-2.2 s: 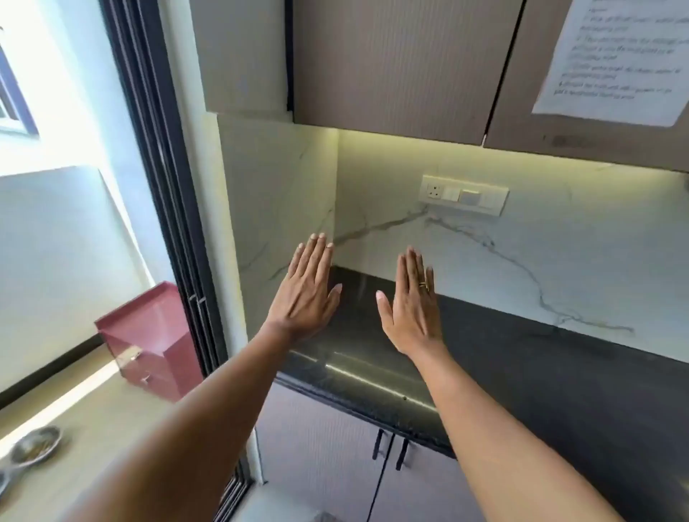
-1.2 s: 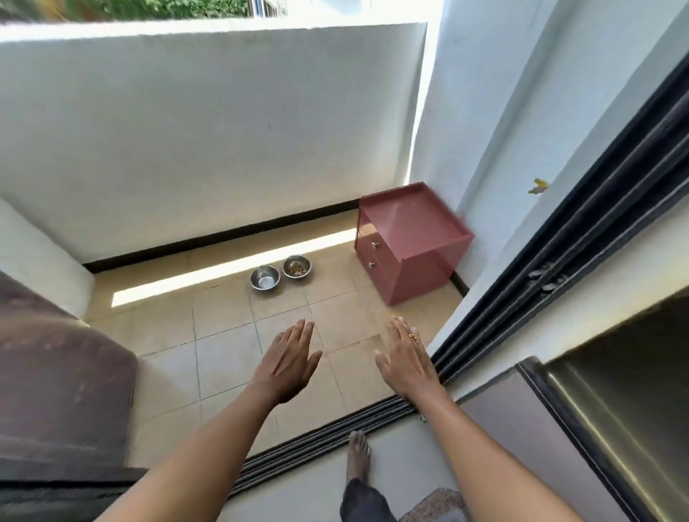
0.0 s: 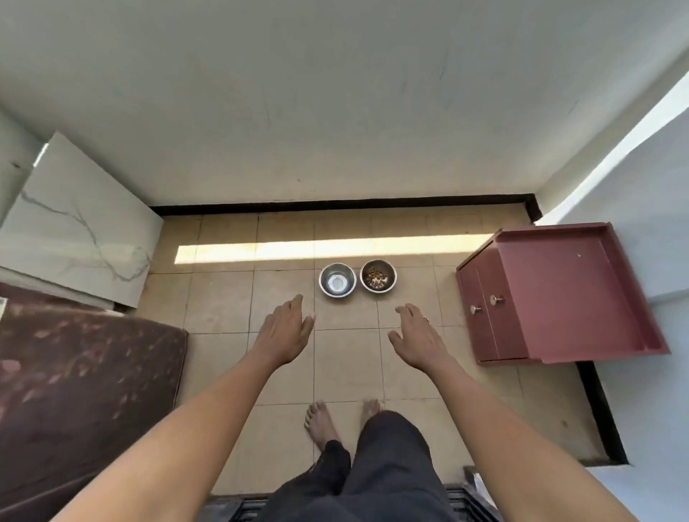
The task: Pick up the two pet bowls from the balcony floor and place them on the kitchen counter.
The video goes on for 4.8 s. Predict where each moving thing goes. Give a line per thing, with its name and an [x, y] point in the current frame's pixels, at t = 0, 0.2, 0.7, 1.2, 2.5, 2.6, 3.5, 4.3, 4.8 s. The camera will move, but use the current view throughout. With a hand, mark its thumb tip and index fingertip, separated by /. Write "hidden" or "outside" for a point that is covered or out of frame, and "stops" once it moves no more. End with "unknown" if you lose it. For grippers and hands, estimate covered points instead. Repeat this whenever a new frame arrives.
steel water bowl: [337, 280] [337, 280] [337, 280] [335, 282] [383, 226] [390, 227] outside hidden hidden
steel bowl with kibble: [378, 277] [378, 277] [378, 277] [376, 276] [461, 273] [467, 288] outside hidden hidden
left hand: [311, 315]/[297, 296] [319, 285]/[308, 274] [331, 289]/[321, 289] [325, 295]/[327, 295] [362, 216]/[357, 226] [368, 216]/[363, 227] [514, 508]/[482, 501] outside unknown
right hand: [392, 334]/[400, 310] [387, 305]/[393, 289] [378, 290]/[387, 288] [385, 290]/[384, 290] [472, 299]/[464, 308] [478, 317]/[467, 326] outside unknown

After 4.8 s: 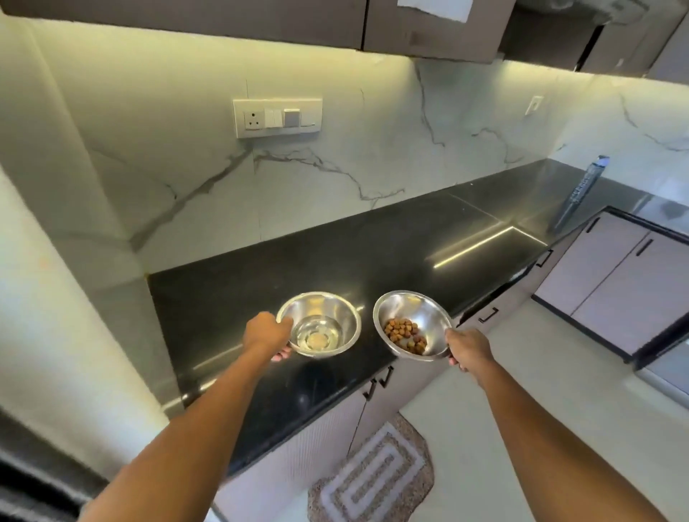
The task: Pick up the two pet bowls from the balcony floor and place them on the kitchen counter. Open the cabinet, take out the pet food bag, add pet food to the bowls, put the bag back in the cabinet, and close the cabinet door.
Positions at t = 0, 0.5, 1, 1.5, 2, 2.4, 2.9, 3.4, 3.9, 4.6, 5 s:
steel water bowl: [319, 324] [323, 289] [339, 281] [343, 282] stops
steel bowl with kibble: [413, 325] [392, 286] [375, 274] [370, 277] [367, 270] stops
brown cabinet door with instruction sheet: [436, 27] [436, 27] [436, 27] [436, 27] [436, 27] [436, 27] outside outside outside outside outside
left hand: [285, 324]/[286, 343] [295, 292]/[300, 312] [312, 298]/[320, 312] [317, 301]/[326, 311] [313, 237]/[295, 234] [343, 86]/[337, 45] [355, 74]/outside [374, 47]/outside [556, 29]/[569, 28] [673, 74]/[679, 63] [654, 95]/[644, 78]
right hand: [451, 332]/[450, 345] [424, 282]/[423, 291] [407, 262]/[408, 273] [404, 265]/[405, 275] [389, 210]/[394, 215] [382, 86]/[380, 93] [390, 44]/[387, 46] [425, 47]/[425, 53] [546, 57]/[553, 26] outside/[684, 80] [652, 116]/[655, 106]

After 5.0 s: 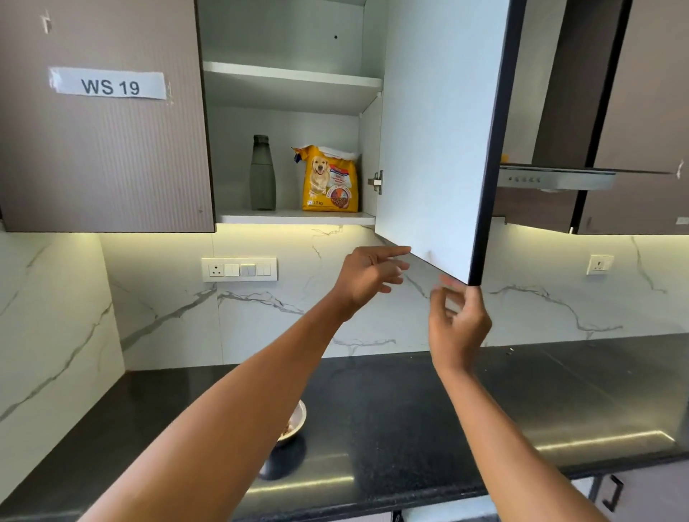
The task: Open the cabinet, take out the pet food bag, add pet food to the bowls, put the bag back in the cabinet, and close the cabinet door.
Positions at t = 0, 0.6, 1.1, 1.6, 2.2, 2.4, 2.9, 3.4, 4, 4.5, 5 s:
brown cabinet door with instruction sheet: [447, 124] [457, 141] [457, 141] [457, 141] [457, 141] [457, 141] [457, 141] [457, 141] [457, 141] hidden hidden
yellow pet food bag: [329, 180] [329, 180] [329, 180] [331, 181] [323, 181] [324, 183] [323, 182] [301, 217] [228, 398] [211, 427] [213, 428]
left hand: [395, 268]/[406, 251] [261, 223]/[272, 218] [287, 185]/[290, 181] [302, 199]/[296, 191] [299, 197]/[292, 193] [299, 196]/[292, 193] [300, 180]/[290, 183] [277, 203]/[280, 201] [216, 381]/[212, 371] [211, 394]/[209, 391] [227, 386]/[221, 387]
right hand: [441, 289]/[451, 278] [323, 228]/[329, 222] [326, 179]/[337, 177] [328, 177]/[341, 186] [318, 177]/[326, 180] [320, 179]/[327, 181] [319, 176]/[328, 179] [304, 214]/[309, 211] [242, 380]/[247, 377] [250, 407]/[242, 400] [254, 415]/[243, 412]

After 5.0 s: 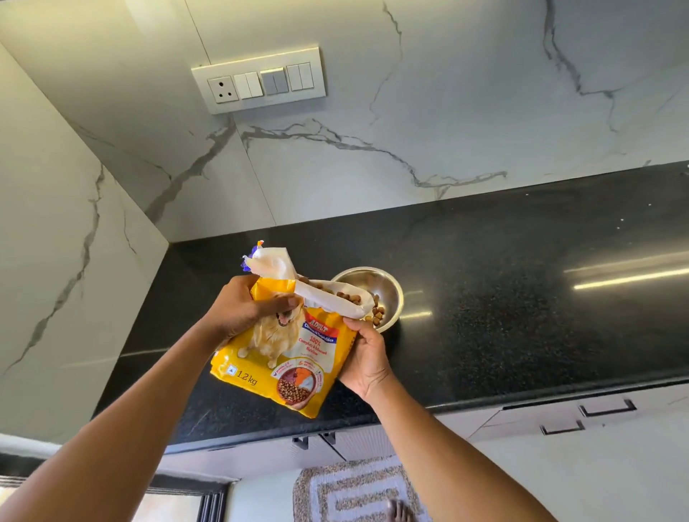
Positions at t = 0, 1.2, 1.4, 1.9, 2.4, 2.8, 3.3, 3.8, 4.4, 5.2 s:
yellow pet food bag: [291, 336] [293, 333] [294, 334] [294, 329] [293, 328] [291, 327] [288, 331] [286, 333] [287, 334] [286, 320]
left hand: [299, 300]/[288, 289] [311, 292]/[301, 278] [312, 291]/[301, 278] [314, 287]/[302, 276] [312, 286]/[301, 278] [310, 284]/[300, 278] [303, 289]/[292, 279] [298, 290]/[288, 283] [294, 291]/[286, 283] [256, 307]/[253, 286]
right hand: [342, 318]/[325, 310] [351, 320]/[328, 315] [351, 320]/[326, 316] [351, 321]/[325, 316] [349, 320]/[324, 316] [349, 319]/[324, 316] [345, 321]/[319, 319] [342, 318]/[318, 315] [344, 313]/[322, 311] [333, 282]/[319, 273]

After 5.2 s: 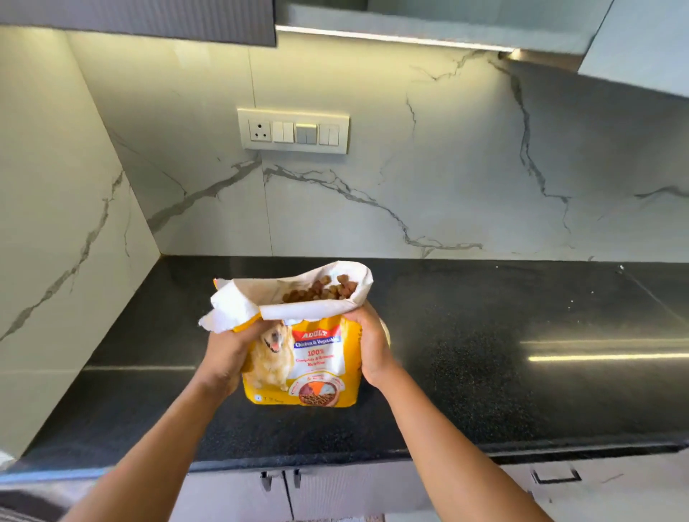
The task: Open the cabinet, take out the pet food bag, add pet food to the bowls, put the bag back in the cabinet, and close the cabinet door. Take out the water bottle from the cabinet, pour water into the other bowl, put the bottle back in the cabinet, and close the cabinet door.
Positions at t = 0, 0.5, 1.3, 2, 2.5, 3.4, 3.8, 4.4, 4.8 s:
yellow pet food bag: [301, 339] [315, 240] outside outside outside outside stops
left hand: [281, 321]/[268, 305] [276, 203]/[274, 181] outside outside [447, 8]/outside outside outside outside outside
right hand: [344, 311]/[330, 302] [370, 200]/[354, 184] outside outside outside outside outside outside outside

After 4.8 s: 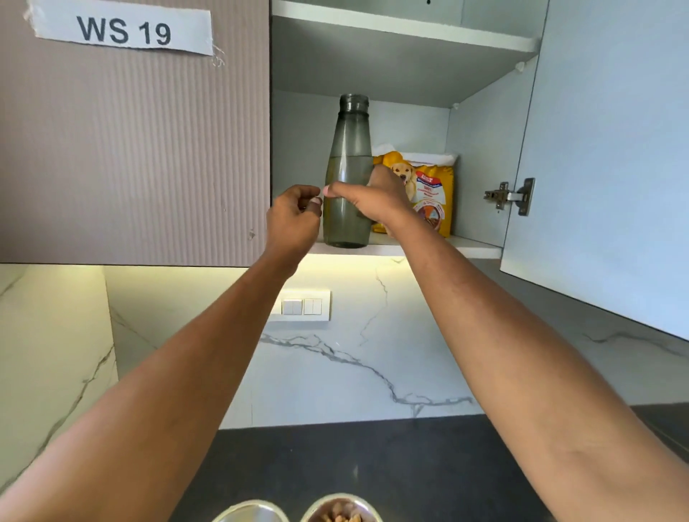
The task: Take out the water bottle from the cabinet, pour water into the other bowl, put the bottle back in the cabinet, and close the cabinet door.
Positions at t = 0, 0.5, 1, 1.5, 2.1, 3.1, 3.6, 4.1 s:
translucent green water bottle: [349, 175] [311, 296] [276, 518] outside outside outside outside outside
left hand: [313, 201]/[318, 192] [283, 284]/[293, 290] [257, 478]/[261, 479] outside outside outside outside outside
right hand: [325, 184]/[358, 186] [284, 318]/[319, 297] outside/[281, 500] outside outside outside outside outside

